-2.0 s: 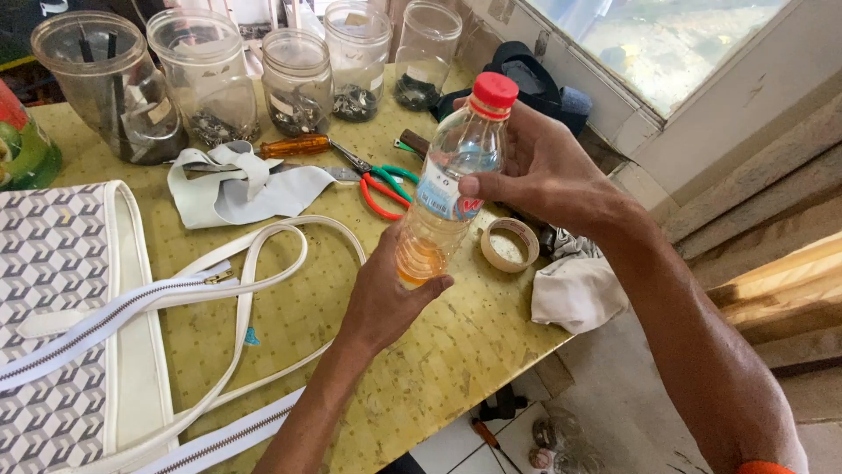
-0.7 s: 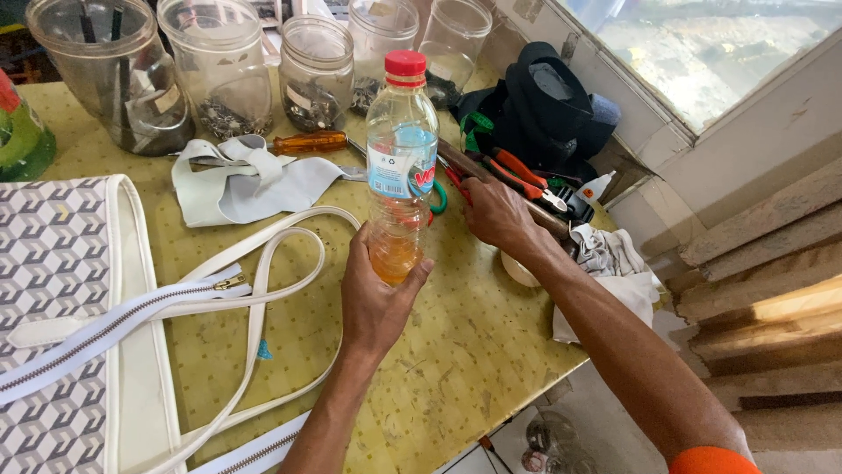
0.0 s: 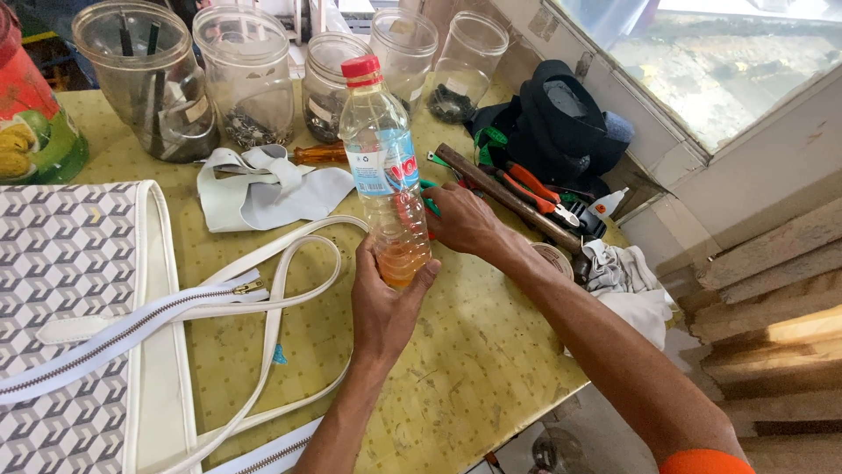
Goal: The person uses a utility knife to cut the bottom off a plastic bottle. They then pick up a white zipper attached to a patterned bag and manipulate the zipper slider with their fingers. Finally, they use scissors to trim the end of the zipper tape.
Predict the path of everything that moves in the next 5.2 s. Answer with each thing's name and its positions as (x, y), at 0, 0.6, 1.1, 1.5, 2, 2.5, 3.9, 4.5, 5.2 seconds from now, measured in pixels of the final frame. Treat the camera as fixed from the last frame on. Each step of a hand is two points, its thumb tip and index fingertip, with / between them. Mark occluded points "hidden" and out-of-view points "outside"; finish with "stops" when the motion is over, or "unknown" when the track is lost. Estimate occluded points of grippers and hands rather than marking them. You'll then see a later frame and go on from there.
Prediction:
clear plastic bottle with red cap: (384, 174) (404, 176) (416, 180) (458, 202) (463, 203) (449, 199) (456, 203) stops
red utility knife: (468, 195) (469, 198) (503, 221) (568, 274) (498, 285) (494, 288) (476, 283) stops
left hand: (439, 260)/(385, 230) (446, 268)/(386, 232) (448, 271)/(392, 233) (466, 299)/(412, 247) (468, 318)/(423, 253) (463, 306)/(421, 253) (444, 297)/(402, 247) stops
right hand: (421, 211)/(422, 199) (472, 210)/(485, 195) (503, 227)/(495, 210) (559, 300)/(550, 260) (518, 315)/(502, 269) (514, 315)/(497, 275) (492, 312)/(483, 276) stops

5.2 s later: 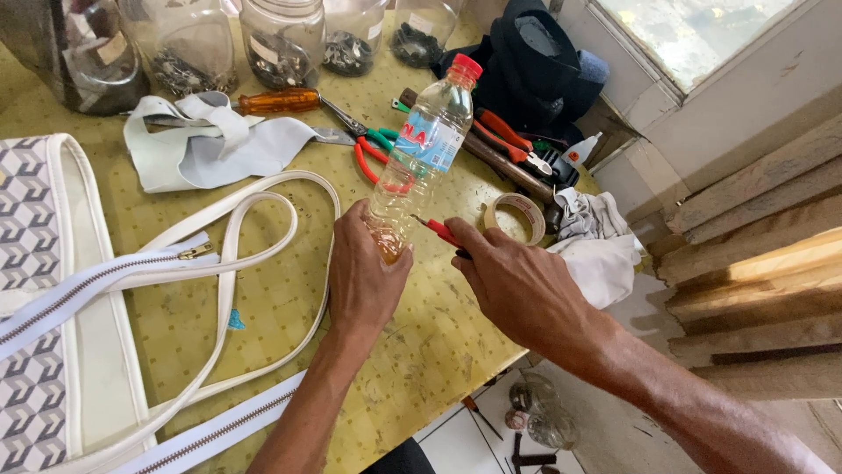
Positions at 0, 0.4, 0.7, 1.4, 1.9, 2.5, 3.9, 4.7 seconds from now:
clear plastic bottle with red cap: (422, 155) (424, 154) (419, 150) (425, 150) (429, 113) (420, 106) (431, 100) (482, 132)
red utility knife: (442, 232) (434, 230) (435, 228) (447, 233) (468, 224) (490, 220) (499, 200) (516, 190)
left hand: (407, 251)/(366, 202) (407, 249)/(366, 200) (406, 247)/(364, 200) (413, 251)/(374, 207) (432, 242)/(377, 189) (409, 246)/(418, 213) (341, 240)/(414, 217) (389, 241)/(423, 212)
right hand: (460, 258)/(451, 233) (457, 258)/(444, 223) (454, 256)/(445, 222) (461, 251)/(453, 221) (487, 245)/(469, 205) (508, 237)/(496, 203) (515, 223)/(506, 188) (513, 148)/(506, 97)

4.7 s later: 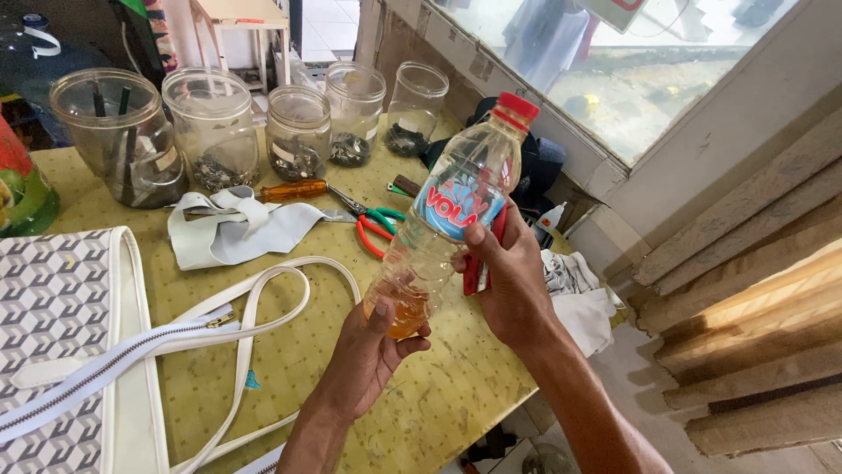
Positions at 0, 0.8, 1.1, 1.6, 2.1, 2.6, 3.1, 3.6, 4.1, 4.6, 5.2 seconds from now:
clear plastic bottle with red cap: (454, 215) (392, 200) (406, 207) (415, 209) (415, 214) (435, 211) (447, 234) (435, 287) (420, 288) (487, 172) (469, 160)
clear plastic bottle base with amber liquid: hidden hidden hidden hidden hidden hidden (404, 332) (399, 330) (402, 338) (430, 345) (430, 331)
red utility knife: (482, 257) (485, 250) (453, 308) (446, 294) (443, 294) (448, 291) (459, 292) (491, 280) (450, 272) (496, 159) (431, 217)
left hand: (385, 302)/(414, 278) (325, 275)/(387, 283) (331, 275)/(397, 286) (338, 278)/(400, 294) (346, 284)/(404, 304) (370, 290)/(424, 324) (378, 292)/(433, 348) (370, 288)/(429, 337) (380, 292)/(434, 348) (402, 310)/(454, 337) (444, 360)/(434, 310)
right hand: (472, 227)/(471, 188) (487, 269)/(475, 246) (457, 327)/(453, 289) (456, 312)/(448, 275) (450, 308)/(443, 276) (453, 306)/(445, 273) (461, 309)/(452, 273) (468, 309)/(480, 258) (423, 321)/(441, 234) (483, 198)/(504, 141) (423, 231)/(434, 187)

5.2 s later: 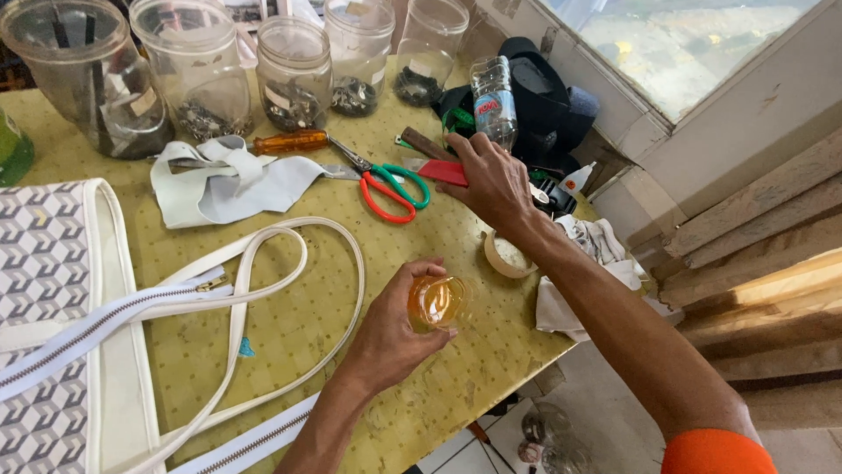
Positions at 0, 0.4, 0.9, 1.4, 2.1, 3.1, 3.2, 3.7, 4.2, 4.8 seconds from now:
clear plastic bottle base with amber liquid: (438, 302) (443, 309) (421, 289) stops
red utility knife: (443, 172) (451, 198) stops
white zipper with metal teeth: (89, 330) (89, 330) (89, 330) (89, 330) (89, 330) outside outside outside outside outside
left hand: (453, 333)/(444, 278) (455, 340)/(444, 282) (470, 351)/(428, 266) outside (162, 263)/(151, 250) (96, 356)/(124, 322) (70, 360)/(100, 324) (100, 447)/(138, 411) (290, 426)/(306, 413) (290, 412)/(308, 392)
right hand: (434, 188)/(448, 138) (467, 201)/(473, 154) (527, 306)/(536, 279) (461, 342)/(502, 278) (464, 308)/(506, 265) (331, 355)/(328, 324) (337, 351)/(334, 319) (331, 364)/(326, 337) (328, 368)/(319, 368) (309, 390)/(305, 384)

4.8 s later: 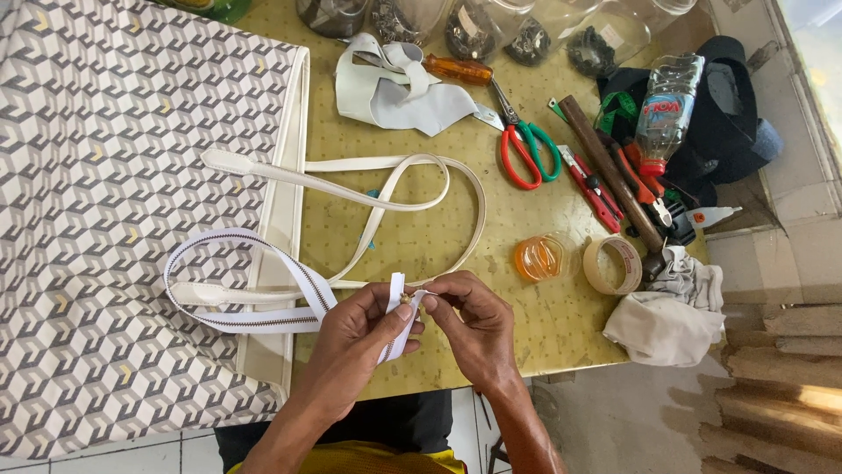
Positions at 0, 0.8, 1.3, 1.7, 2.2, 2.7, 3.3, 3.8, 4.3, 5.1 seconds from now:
left hand: (409, 308)/(421, 299) (407, 315)/(398, 304) (424, 342)/(428, 341) (424, 336)/(412, 287) (414, 325)/(412, 303) (419, 327)/(413, 313) (423, 330)/(416, 316) (424, 332)/(417, 318) (424, 337)/(416, 319) (424, 328)/(419, 308)
right hand: (427, 298)/(425, 293) (437, 303)/(446, 278) (442, 331)/(457, 294) (439, 323)/(453, 292) (428, 324)/(435, 310) (430, 320)/(434, 308) (432, 318)/(433, 312) (434, 319)/(434, 316) (439, 321)/(438, 320) (441, 318)/(439, 317)

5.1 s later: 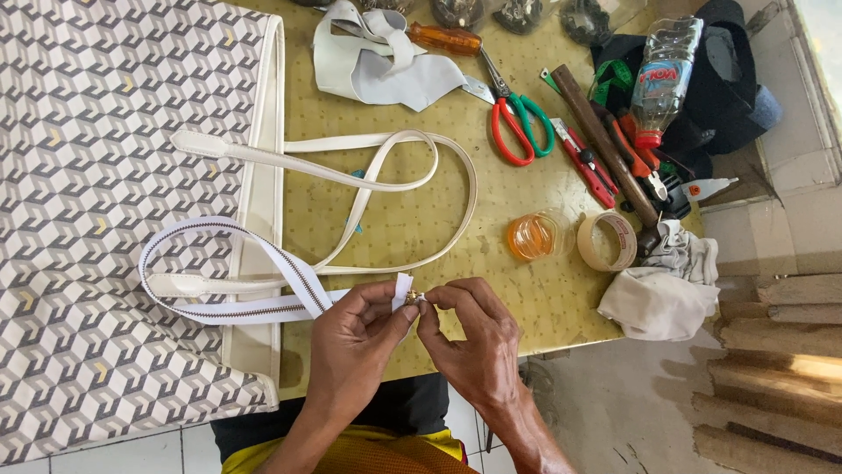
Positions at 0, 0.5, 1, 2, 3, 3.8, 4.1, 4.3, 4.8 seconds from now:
left hand: (414, 312)/(408, 291) (415, 311)/(409, 289) (413, 309)/(408, 290) (408, 304)/(392, 280) (408, 302)/(388, 283) (409, 301)/(389, 285) (411, 305)/(397, 282) (411, 305)/(403, 281) (410, 291)/(416, 278)
right hand: (431, 301)/(429, 300) (428, 301)/(429, 299) (431, 304)/(426, 302) (425, 301)/(426, 287) (420, 293)/(425, 277) (422, 291)/(424, 280) (426, 286)/(427, 282) (429, 285)/(429, 281) (425, 276)/(426, 273)

